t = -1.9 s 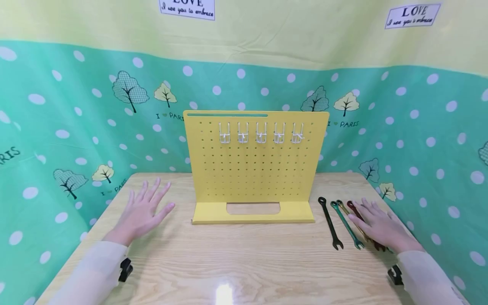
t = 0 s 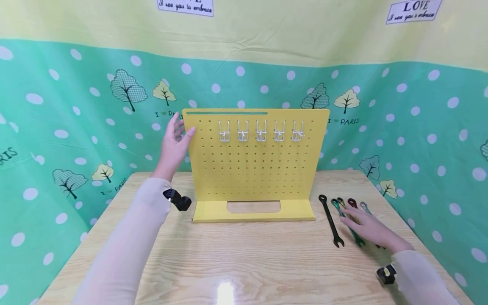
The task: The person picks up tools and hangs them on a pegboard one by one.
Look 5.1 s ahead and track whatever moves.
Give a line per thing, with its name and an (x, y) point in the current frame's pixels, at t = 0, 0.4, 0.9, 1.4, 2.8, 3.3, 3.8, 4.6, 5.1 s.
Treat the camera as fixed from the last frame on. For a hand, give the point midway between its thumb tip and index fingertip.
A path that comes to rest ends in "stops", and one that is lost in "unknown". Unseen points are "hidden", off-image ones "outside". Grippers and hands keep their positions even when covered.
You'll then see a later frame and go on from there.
black wrench: (331, 221) (331, 221) (331, 221) (331, 221) (335, 222) (334, 216) (325, 208) (282, 189) (254, 179)
left hand: (180, 118) (183, 110) stops
right hand: (340, 214) (339, 217) (334, 219) (330, 221) (333, 225) (331, 219) (321, 208) (277, 190) (249, 180)

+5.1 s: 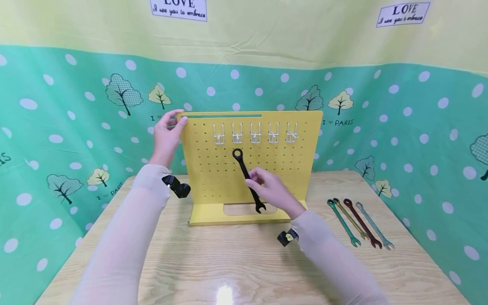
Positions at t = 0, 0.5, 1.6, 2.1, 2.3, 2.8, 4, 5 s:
black wrench: (249, 180) (230, 169) (223, 164) stops
right hand: (243, 182) (223, 170) (217, 166) (218, 164) (220, 164) (230, 167) (294, 198) (338, 214)

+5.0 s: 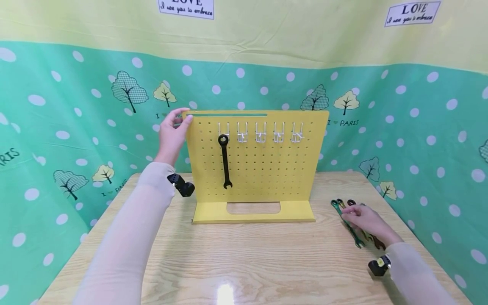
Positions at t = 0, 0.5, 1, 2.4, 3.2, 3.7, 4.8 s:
green wrench: (347, 224) (347, 224) (346, 223) (343, 222) (334, 212) (316, 206) (263, 179)
right hand: (342, 215) (343, 220) (343, 219) (340, 218) (328, 208) (310, 203) (258, 176)

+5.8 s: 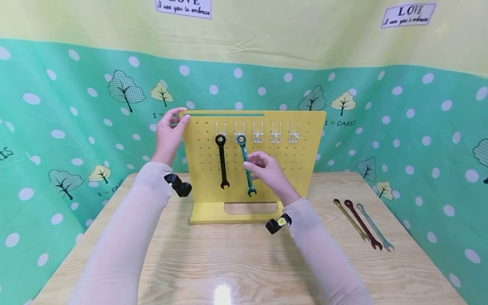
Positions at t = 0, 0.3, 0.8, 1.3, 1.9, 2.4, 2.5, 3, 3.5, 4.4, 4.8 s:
right hand: (242, 162) (240, 162) (238, 160) (238, 159) (244, 166) (254, 176) (256, 177) (272, 185) (302, 193) (346, 212) (350, 213)

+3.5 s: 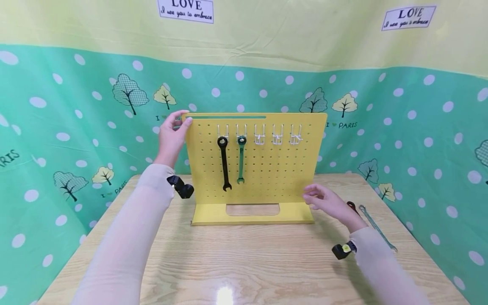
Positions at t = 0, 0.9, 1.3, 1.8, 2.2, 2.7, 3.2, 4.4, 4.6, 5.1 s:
gold wrench: (352, 221) (352, 221) (352, 221) (353, 221) (352, 221) (354, 221) (353, 220) (343, 209) (335, 205) (312, 194)
right hand: (303, 195) (347, 214) (352, 215) (350, 216) (349, 217) (349, 217) (349, 217) (336, 205) (328, 202) (306, 191)

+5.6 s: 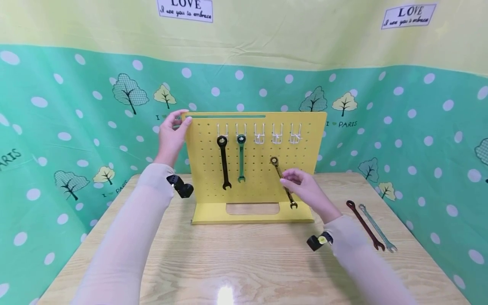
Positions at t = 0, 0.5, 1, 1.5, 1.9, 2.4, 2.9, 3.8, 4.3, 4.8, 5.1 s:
gold wrench: (284, 182) (267, 168) (264, 162) (263, 161) (261, 159) (260, 158) stops
right hand: (279, 180) (261, 164) (259, 157) (259, 158) (257, 156) (257, 157) (257, 158) (268, 165) (292, 176) (322, 187) (337, 194)

